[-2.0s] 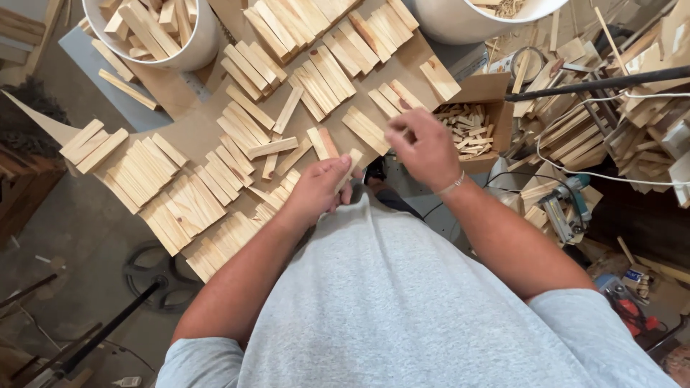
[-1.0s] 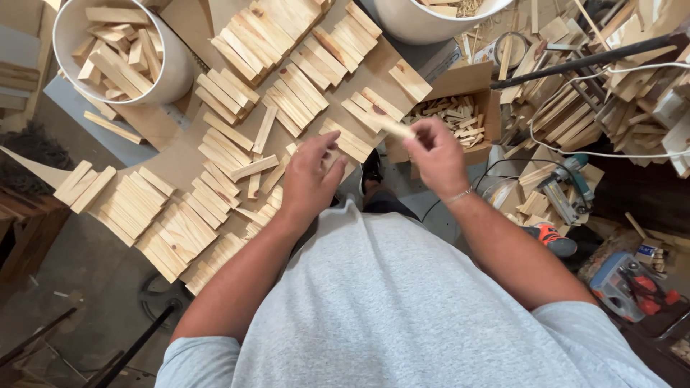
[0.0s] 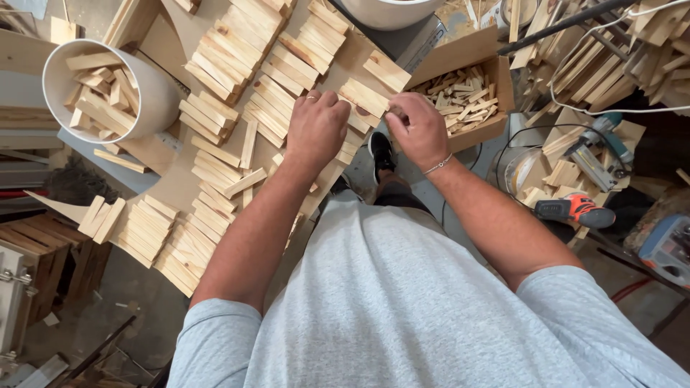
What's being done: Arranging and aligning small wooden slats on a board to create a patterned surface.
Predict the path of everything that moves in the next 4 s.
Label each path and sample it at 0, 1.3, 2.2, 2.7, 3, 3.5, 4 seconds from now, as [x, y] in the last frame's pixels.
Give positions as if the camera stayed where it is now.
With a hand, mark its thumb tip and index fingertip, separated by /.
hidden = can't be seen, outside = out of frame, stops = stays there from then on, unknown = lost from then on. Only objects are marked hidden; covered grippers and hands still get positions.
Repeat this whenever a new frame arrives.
pale wooden slat: [245, 182] [245, 182] [245, 182] [254, 180] [287, 195] [343, 134] [350, 135]
left hand: [343, 120]/[339, 119] [268, 126]/[258, 121] [203, 211]/[190, 208] [235, 194]/[231, 191] [260, 206]/[267, 207] [319, 173]/[309, 165] [338, 151]/[334, 146]
right hand: [386, 111]/[388, 103] [384, 147]/[388, 145] [330, 176]/[338, 158] [260, 189]/[260, 171] [296, 200]/[296, 193] [355, 150]/[361, 144] [371, 145]/[374, 148]

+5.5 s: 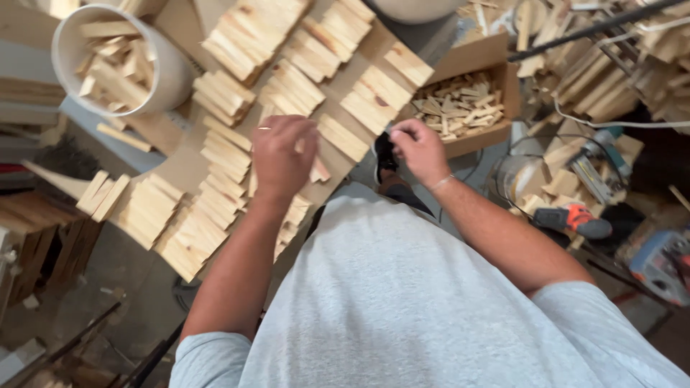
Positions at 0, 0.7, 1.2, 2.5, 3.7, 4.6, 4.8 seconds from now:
tan wooden slat: hidden [271, 178] [298, 182] [350, 127] [354, 119] stops
pink-tinted wooden slat: [321, 169] [321, 169] [321, 169] [321, 169] [321, 169] [359, 132] [345, 139]
cream wooden slat: [272, 172] [272, 172] [272, 172] [272, 172] [272, 172] [341, 145] [333, 150]
pair of yellowish wooden slats: [343, 138] [343, 138] [343, 138] [343, 138] [343, 138] [321, 138] [346, 174]
left hand: [315, 134]/[318, 126] [214, 192]/[212, 189] [257, 187]/[265, 177] [330, 154]/[333, 152] [219, 176]/[218, 171] [330, 177]/[338, 168] [328, 188]/[331, 174]
right hand: [395, 133]/[393, 129] [287, 172]/[281, 164] [314, 172]/[316, 171] [358, 149]/[366, 138] [312, 194]/[309, 177] [358, 161]/[367, 145] [346, 165]/[354, 150]

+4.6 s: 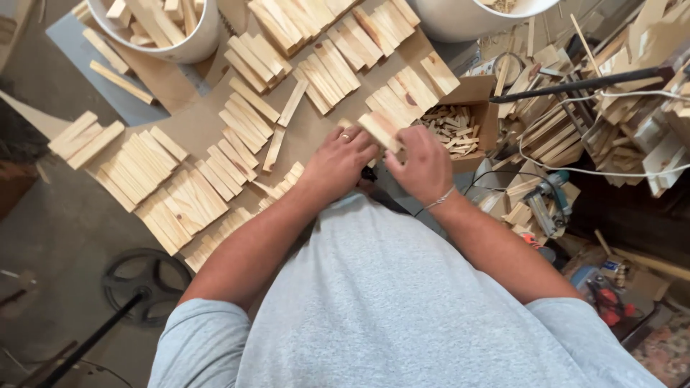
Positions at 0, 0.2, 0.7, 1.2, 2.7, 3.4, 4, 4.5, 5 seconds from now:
cream wooden slat: [377, 133] [368, 137] [368, 135] [373, 129] [376, 154] [200, 181] [181, 198] [179, 208] [179, 208]
pair of yellowish wooden slats: [346, 127] [359, 168] [344, 165] [344, 165] [344, 165] [344, 165] [344, 165] [344, 167] [353, 133]
left hand: [365, 160]/[376, 153] [353, 174]/[360, 160] [365, 154]/[364, 151] [373, 150]/[372, 145] [365, 147]/[375, 131] [203, 202]/[188, 182] [187, 202]/[174, 188] [364, 160]/[363, 146] [385, 149]/[372, 135]
right hand: [386, 153]/[398, 138] [374, 155]/[386, 142] [389, 163]/[395, 160] [389, 154]/[395, 148] [380, 159]/[380, 162] [366, 177]/[360, 173] [387, 166]/[386, 152] [413, 131]/[433, 95] [383, 140]/[411, 91]

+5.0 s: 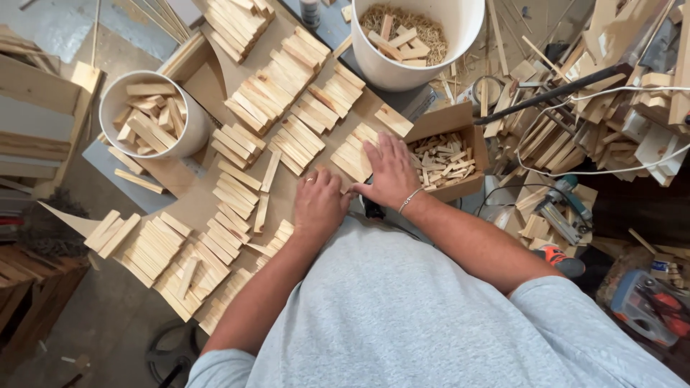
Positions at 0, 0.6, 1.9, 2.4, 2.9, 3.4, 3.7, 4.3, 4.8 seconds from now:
pair of yellowish wooden slats: [336, 183] [334, 197] [334, 197] [335, 200] [349, 180] [361, 170] [356, 167] [354, 166] [340, 192]
left hand: [353, 196]/[338, 186] [340, 195]/[334, 186] [256, 240]/[256, 239] [231, 265]/[234, 266] [274, 232]/[271, 230] [297, 220]/[293, 215] [306, 220]/[302, 214] [291, 223]/[287, 217] [269, 232]/[264, 229]
right hand: [351, 188]/[365, 142] [357, 182]/[365, 142] [367, 171]/[366, 151] [316, 238]/[313, 205] [342, 205]/[351, 176] [362, 191]/[373, 173] [358, 189]/[377, 172] [356, 187]/[372, 170] [342, 214]/[353, 195]

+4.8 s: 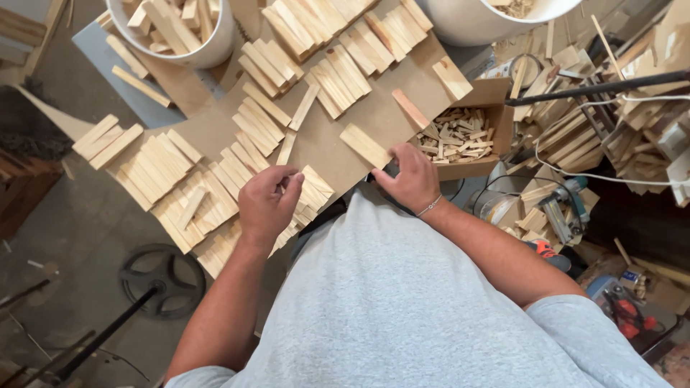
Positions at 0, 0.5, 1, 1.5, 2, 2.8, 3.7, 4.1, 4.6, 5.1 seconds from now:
pair of yellowish wooden slats: [365, 147] [343, 157] [333, 161] stops
thin pale wooden slat: [280, 199] [280, 199] [280, 199] [280, 193] [305, 176] [312, 184] stops
left hand: [301, 176]/[297, 172] [232, 192]/[228, 187] [144, 225]/[147, 221] [149, 255]/[153, 255] [149, 276]/[155, 275] [226, 310]/[213, 312] [213, 291]/[219, 288] [216, 272]/[219, 269] [215, 263]/[215, 261] [222, 261]/[225, 260]
right hand: [375, 171]/[391, 153] [351, 187]/[356, 158] [336, 193]/[336, 162] [286, 212]/[303, 195] [308, 199]/[321, 187] [389, 260]/[389, 249] [291, 306]/[285, 293] [262, 288]/[270, 282] [225, 306]/[246, 307] [219, 315]/[214, 299]

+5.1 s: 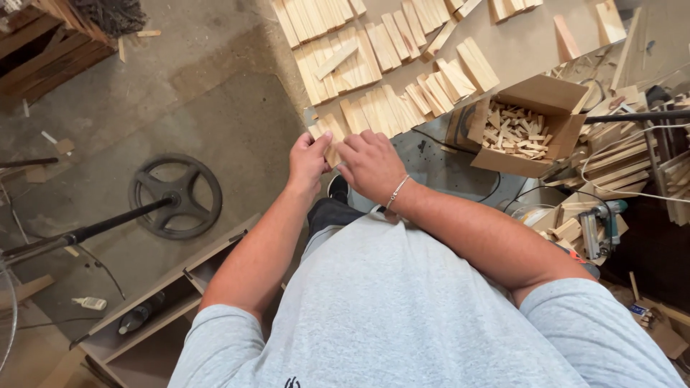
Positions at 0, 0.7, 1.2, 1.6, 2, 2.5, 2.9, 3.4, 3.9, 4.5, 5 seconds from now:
light pine slat: [337, 127] [333, 127] [456, 78] [552, 40] [556, 48] [556, 48] [564, 39] [554, 46] [562, 43] [557, 47] [557, 47]
pair of pale wooden slats: [325, 143] [287, 145] [311, 140] [314, 130] [538, 84] [570, 45] [557, 41] [553, 42] [555, 44] [545, 52] [545, 52]
left hand: [328, 136]/[326, 139] [286, 140]/[282, 135] [311, 131]/[308, 129] [318, 120]/[310, 120] [563, 62]/[547, 67] [586, 55]/[568, 31] [576, 63]/[561, 43] [561, 81]/[575, 43] [575, 73]/[584, 44] [563, 74]/[568, 54] [588, 80]/[565, 83]
right hand: [338, 168]/[339, 150] [340, 155]/[343, 148] [429, 115]/[433, 110] [561, 49]/[574, 50] [594, 48]/[596, 42] [593, 69]/[599, 44] [585, 73]/[595, 48] [582, 68]/[592, 44] [586, 61]/[594, 45] [577, 69]/[581, 51] [578, 73]/[607, 47]

